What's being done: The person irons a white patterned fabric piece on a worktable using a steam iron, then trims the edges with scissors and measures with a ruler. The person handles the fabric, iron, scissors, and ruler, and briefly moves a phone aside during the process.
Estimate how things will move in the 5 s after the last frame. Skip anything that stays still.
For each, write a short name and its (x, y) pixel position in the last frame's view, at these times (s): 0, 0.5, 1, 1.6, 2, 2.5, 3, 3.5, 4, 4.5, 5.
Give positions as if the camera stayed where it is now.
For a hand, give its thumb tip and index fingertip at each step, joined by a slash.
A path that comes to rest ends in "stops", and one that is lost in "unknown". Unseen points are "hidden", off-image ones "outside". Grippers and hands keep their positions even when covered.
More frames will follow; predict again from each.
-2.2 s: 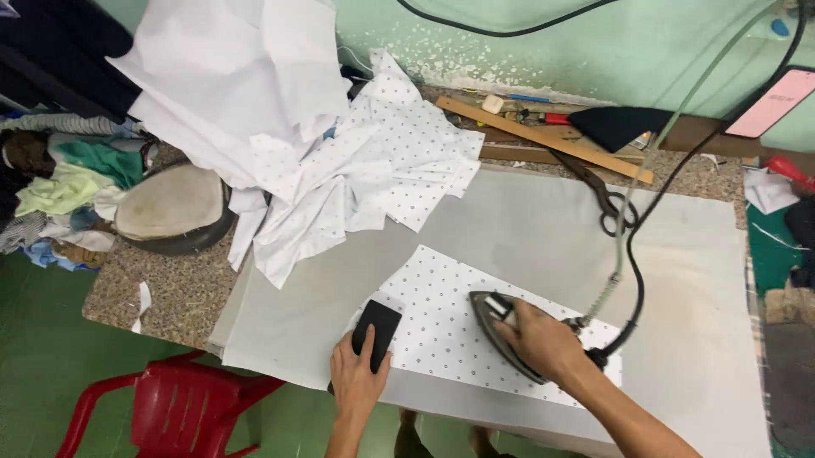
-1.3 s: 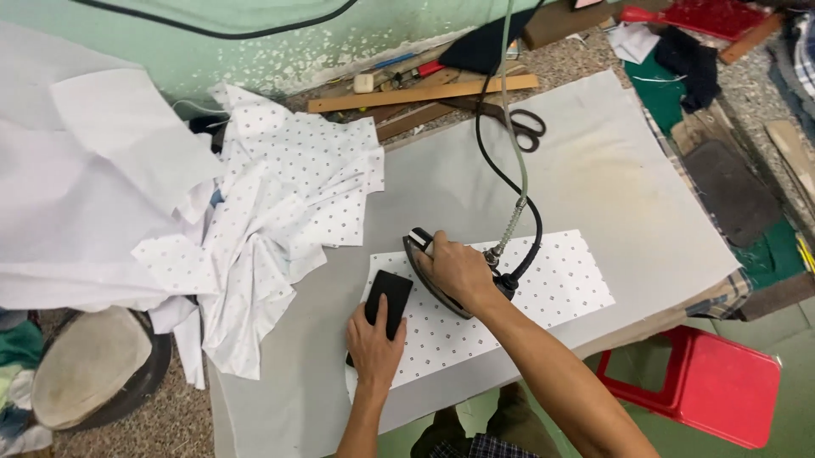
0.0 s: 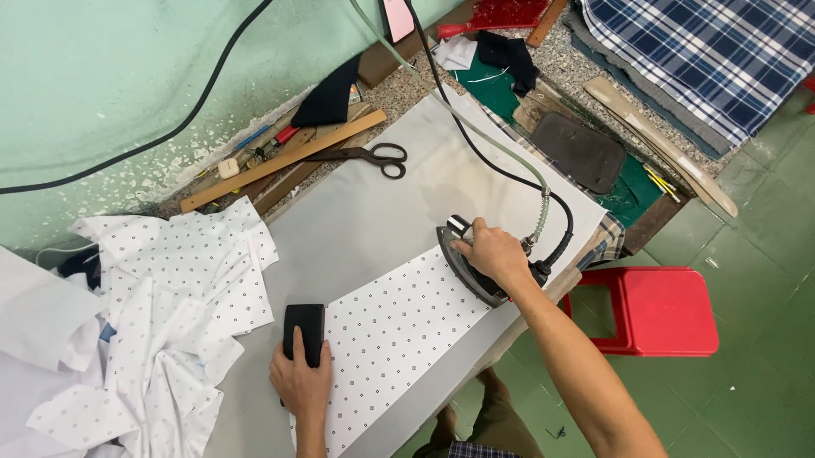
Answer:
steam iron: (476, 265) (486, 253) (531, 209) (528, 211) (527, 211) (527, 209) (528, 213) (523, 223) (486, 271) (481, 298) (408, 322)
black rectangular block: (302, 346) (301, 345) (452, 275) (424, 208) (412, 182) (470, 201) (405, 305) (378, 365) (374, 344) (367, 358) (329, 373)
left hand: (325, 345)/(297, 329) (322, 346)/(294, 329) (459, 295)/(454, 265) (434, 226)/(428, 199) (420, 206)/(418, 179) (469, 226)/(471, 190) (421, 320)/(402, 293) (398, 365)/(369, 349) (394, 336)/(367, 327) (389, 348)/(363, 337) (353, 360)/(324, 350)
right hand: (452, 242)/(480, 241) (460, 234)/(482, 232) (509, 186)/(524, 176) (550, 249)/(539, 199) (550, 258)/(538, 199) (539, 248)/(535, 194) (567, 231)/(546, 200) (501, 210)/(506, 196) (465, 263)/(475, 248) (464, 301)/(467, 275) (377, 317)/(398, 304)

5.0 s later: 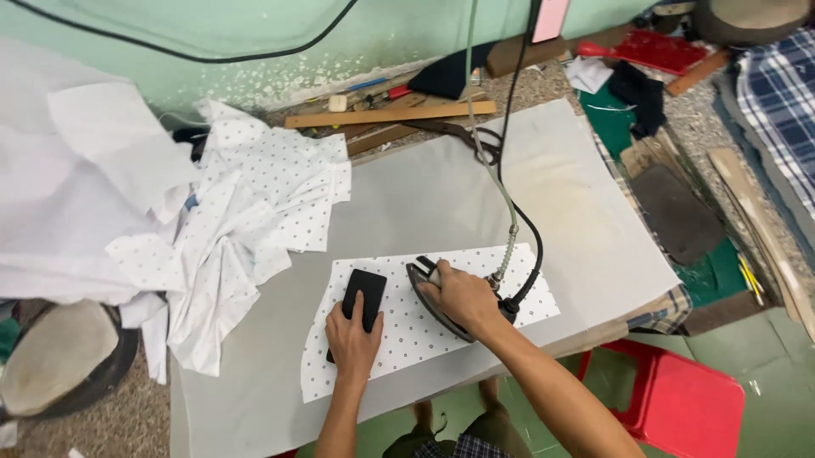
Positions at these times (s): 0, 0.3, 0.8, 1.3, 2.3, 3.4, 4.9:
steam iron: (448, 299) (502, 278) (590, 252) (611, 223) (554, 249) (360, 364) (344, 376)
black rectangular block: (359, 313) (371, 299) (507, 275) (482, 259) (238, 376) (221, 386) (445, 343)
left hand: (380, 313)/(359, 293) (390, 302)/(374, 276) (501, 295)/(508, 268) (484, 279)/(479, 252) (349, 385)/(336, 374) (278, 382)/(239, 379) (464, 340)/(470, 313)
right hand: (422, 282)/(444, 280) (488, 245)/(508, 254) (573, 222)/(592, 227) (627, 249)/(623, 219) (559, 250)/(550, 217) (346, 386)/(350, 352) (320, 399)/(326, 367)

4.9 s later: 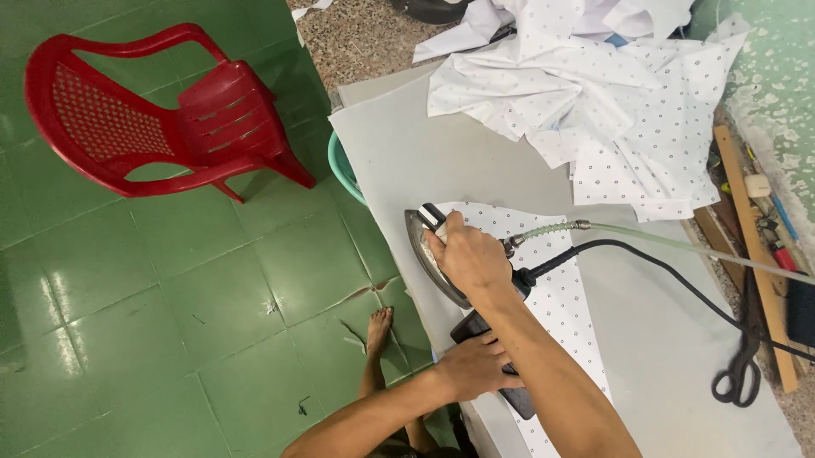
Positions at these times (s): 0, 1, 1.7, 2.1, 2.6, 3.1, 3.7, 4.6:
steam iron: (453, 257) (436, 232) (420, 205) (415, 183) (581, 162) (586, 343) outside outside
black rectangular block: (497, 363) (501, 356) (503, 356) (487, 337) (461, 219) (514, 239) (507, 233) (657, 434)
left hand: (492, 378)/(528, 384) (500, 383)/(534, 368) (501, 376)/(536, 364) (488, 343)/(499, 354) (472, 243)/(490, 213) (521, 261)/(543, 234) (508, 258)/(533, 230) outside
right hand: (427, 235)/(457, 235) (414, 209)/(446, 210) (402, 188)/(433, 186) (390, 176)/(422, 170) (530, 172)/(566, 173) (569, 313)/(578, 335) outside outside

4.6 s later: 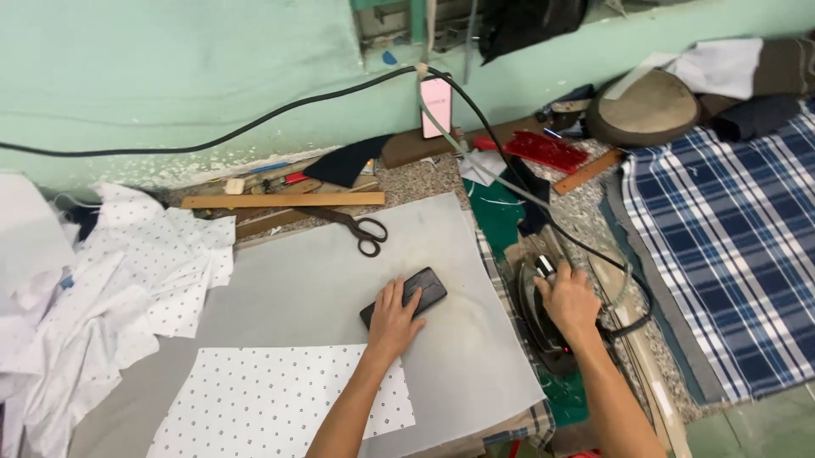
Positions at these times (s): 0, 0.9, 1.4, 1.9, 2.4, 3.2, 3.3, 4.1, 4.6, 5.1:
large dark tailor scissors: (344, 219) (339, 243) outside outside outside outside outside outside (422, 454) (416, 444)
left hand: (423, 321)/(421, 291) (270, 446)/(228, 434) (278, 448)/(240, 428) (395, 449)/(380, 418) (404, 427)/(403, 426) (407, 434)/(409, 429) stops
right hand: (530, 281)/(559, 264) (355, 266)/(364, 257) outside unknown

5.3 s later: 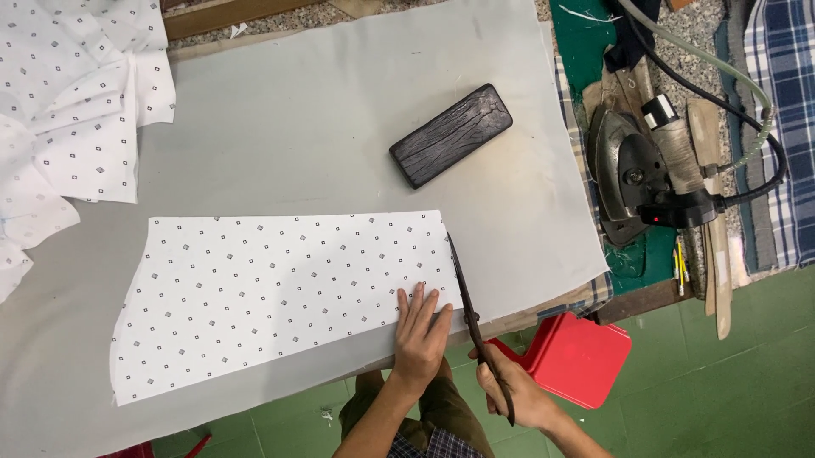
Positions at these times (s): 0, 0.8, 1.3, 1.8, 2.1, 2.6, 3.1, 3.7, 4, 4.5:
large dark tailor scissors: (471, 318) (506, 307) (362, 134) (320, 79) stops
wooden ruler: outside outside outside outside outside (307, 239) (275, 345) (447, 378) (455, 363) (456, 359)
left hand: (451, 312)/(451, 305) (454, 312)/(450, 307) (358, 293)/(352, 280) (325, 266)/(311, 250) (330, 263)/(315, 246) (348, 242)/(363, 239) (288, 362)/(298, 325) (449, 345)/(427, 332) (460, 323)/(437, 312) (459, 323)/(438, 312)
right hand: (477, 365)/(465, 358) (484, 350)/(478, 341) (405, 178)/(386, 150) (377, 3)/outside (391, 4)/outside (538, 258)/(562, 227) (570, 225)/(580, 198) (473, 175)/(459, 154) (464, 174)/(449, 151) (463, 177)/(449, 151)

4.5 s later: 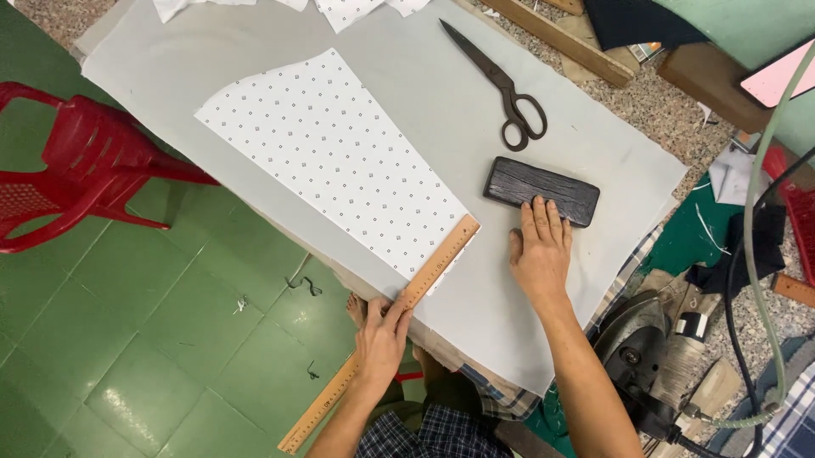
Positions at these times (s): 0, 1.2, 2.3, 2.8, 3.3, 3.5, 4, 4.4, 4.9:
white patterned fabric piece: (336, 165) (336, 165) (326, 124) (71, 192) outside outside (67, 244) (67, 244) hidden
wooden ruler: (379, 333) (233, 54) (283, 21) stops
red plastic armchair: (57, 176) (57, 176) (57, 176) (57, 176) (57, 176) (57, 176) (50, 182) (83, 207) (98, 186)
left hand: (409, 313)/(405, 291) (191, 40)/(204, 44) (221, 136)/(237, 130) outside outside outside (27, 242)/(27, 248) (84, 279)/(79, 287) (137, 166)/(131, 161)
right hand: (516, 232)/(526, 205) (495, 177)/(519, 161) (420, 167)/(408, 142) (84, 95)/(75, 97) outside outside (78, 190)/(85, 184) (128, 202)/(129, 194) (365, 140)/(371, 123)

